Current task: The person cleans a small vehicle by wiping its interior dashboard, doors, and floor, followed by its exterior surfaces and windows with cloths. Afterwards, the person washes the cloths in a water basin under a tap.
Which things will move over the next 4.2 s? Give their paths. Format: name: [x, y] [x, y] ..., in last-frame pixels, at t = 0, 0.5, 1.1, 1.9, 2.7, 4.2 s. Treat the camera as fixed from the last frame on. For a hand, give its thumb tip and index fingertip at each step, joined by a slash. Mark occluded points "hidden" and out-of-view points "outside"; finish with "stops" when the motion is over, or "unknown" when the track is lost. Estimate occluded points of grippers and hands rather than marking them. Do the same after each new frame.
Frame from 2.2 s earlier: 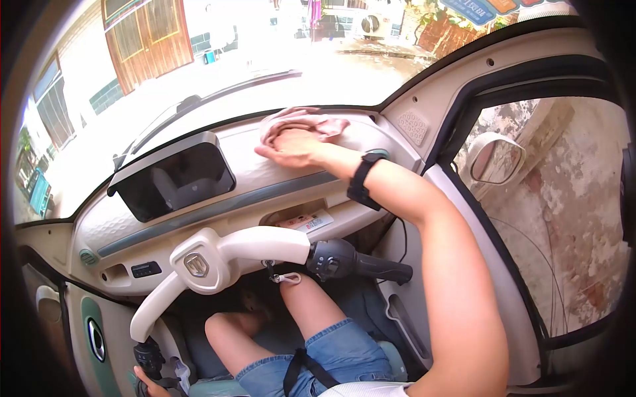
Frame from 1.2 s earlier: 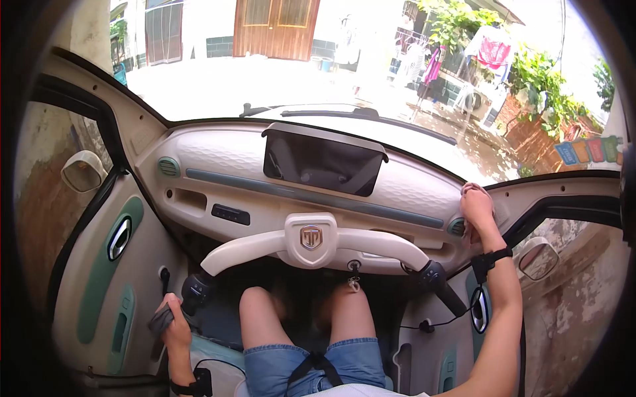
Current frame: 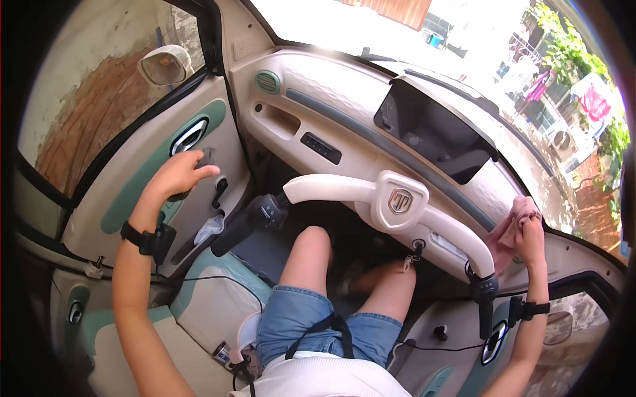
pink cloth: [512, 226] [508, 209] [509, 209] [510, 205] [511, 210] [512, 204]
dark gray cloth: [199, 167] [321, 141] [301, 139] [307, 126] [339, 165] [267, 115]
left hand: [214, 169]/[196, 169] [312, 129]/[319, 121] [289, 128]/[296, 121] [318, 140]/[328, 134] [328, 166]/[339, 159] [285, 135]/[291, 131]
right hand: [517, 221]/[518, 218] [500, 210]/[507, 194] [500, 214]/[506, 199] [500, 211]/[505, 197] [498, 209]/[503, 204] [504, 204]/[510, 188]

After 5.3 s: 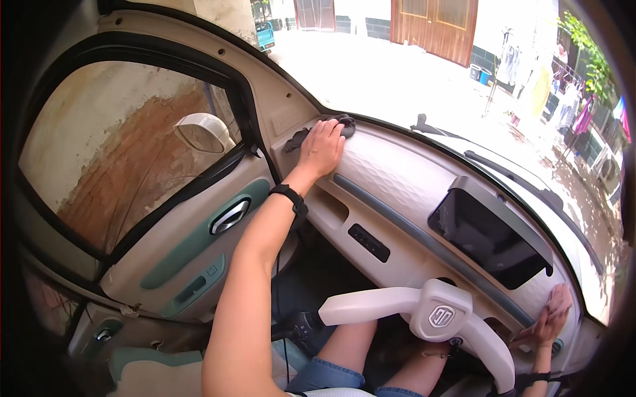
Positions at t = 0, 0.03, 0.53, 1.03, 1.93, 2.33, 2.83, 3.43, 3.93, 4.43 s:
dark gray cloth: [323, 129] [317, 129] [251, 129] [264, 95] [117, 29] [222, 67] [269, 115] [74, 52] hidden [86, 274]
left hand: [337, 134]/[333, 125] [330, 131]/[327, 124] [245, 137]/[249, 122] [257, 108]/[260, 99] [119, 35]/[117, 26] [246, 80]/[248, 73] [261, 129]/[268, 121] [75, 62]/[70, 57] unknown
right hand: [548, 306]/[559, 286] [548, 306]/[559, 286] [549, 307]/[561, 289] [547, 310]/[556, 291] [548, 316]/[556, 301] [545, 308]/[552, 293] [544, 316]/[553, 299] [533, 281]/[538, 264] [503, 245]/[504, 229] [500, 235]/[500, 221]

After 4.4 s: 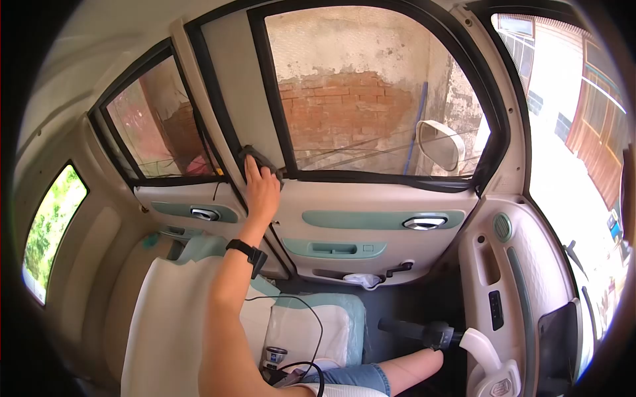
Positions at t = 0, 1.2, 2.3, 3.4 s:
dark gray cloth: [258, 164] [423, 195] [448, 185] [373, 246]
left hand: [274, 173]/[265, 170] [429, 200]/[435, 191] [455, 195]/[462, 188] [385, 249]/[386, 243]

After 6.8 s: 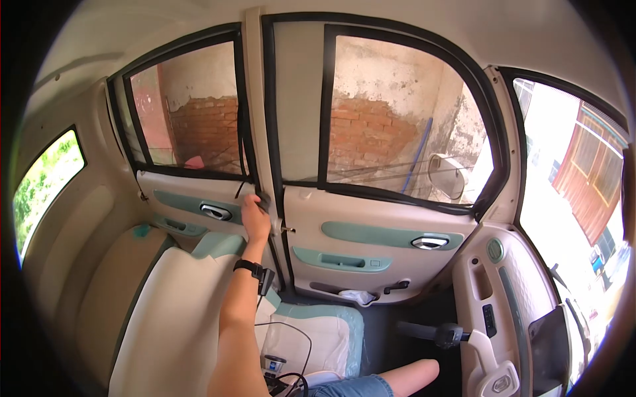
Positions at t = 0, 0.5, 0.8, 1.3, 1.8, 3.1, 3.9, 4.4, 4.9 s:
dark gray cloth: hidden hidden hidden [310, 202] [318, 197] [395, 267] [355, 313] outside [427, 392]

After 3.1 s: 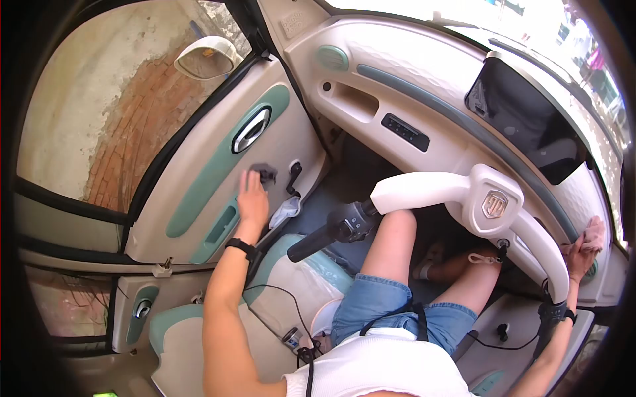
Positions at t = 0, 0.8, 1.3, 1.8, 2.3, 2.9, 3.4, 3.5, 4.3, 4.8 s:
pink cloth: [591, 236] [589, 311] [440, 343] [408, 315] [532, 302] [557, 320] [551, 318] [550, 318] [546, 315] [543, 302]
dark gray cloth: [261, 176] [251, 281] [426, 323] [393, 303] [562, 276] [568, 304] [567, 303] [568, 305] [565, 298] [562, 283]
beige and teal vehicle door: [517, 362] [517, 362] [517, 362] [517, 362] [517, 362] [563, 370] [542, 386] [544, 384] [546, 390] [548, 390]
left hand: [262, 191]/[254, 176] [214, 261]/[239, 264] [420, 356]/[435, 310] [400, 310]/[412, 296] [536, 303]/[544, 284] [559, 313]/[565, 305] [559, 308]/[561, 297] [560, 309]/[563, 296] [559, 306]/[567, 291] [555, 290]/[570, 274]
right hand: [584, 233]/[593, 221] [598, 314]/[606, 288] [444, 362]/[433, 345] [524, 355]/[533, 346] [541, 347]/[552, 337] [523, 354]/[528, 346] outside outside outside [491, 381]/[506, 391]

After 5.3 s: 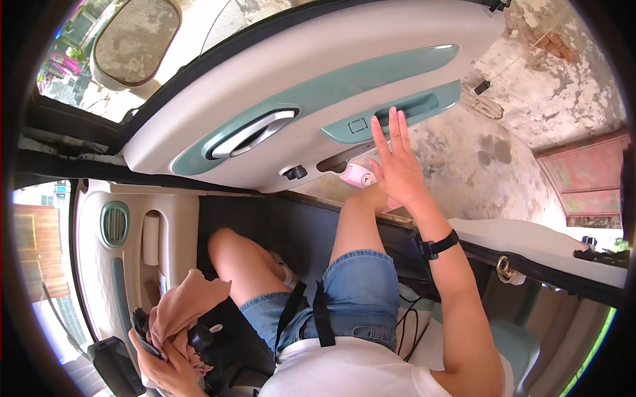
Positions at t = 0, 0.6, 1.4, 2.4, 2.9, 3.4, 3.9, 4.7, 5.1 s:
pink cloth: [187, 308] [214, 288] hidden [204, 307] [202, 299] [200, 301] [201, 300] [490, 137] [541, 171]
dark gray cloth: [144, 331] hidden hidden [174, 335] [180, 328] [177, 328] [177, 327] [489, 165] [547, 193]
beige and teal vehicle door: [308, 65] [312, 17] [372, 8] outside [315, 4] [299, 17] [290, 15] [303, 15] outside
left hand: [156, 339]/[131, 326] [165, 281]/[145, 274] [239, 161]/[220, 153] [185, 339]/[164, 340] [195, 337]/[168, 337] [192, 333]/[167, 335] [191, 330]/[168, 333] [497, 161]/[479, 162] [551, 187]/[542, 193]
right hand: [375, 157]/[375, 115] [368, 111]/[355, 77] [389, 114]/[377, 85] [405, 75]/[390, 73] [413, 71]/[391, 76] [413, 71]/[390, 76] [412, 70]/[390, 76] outside [433, 11]/[423, 13]

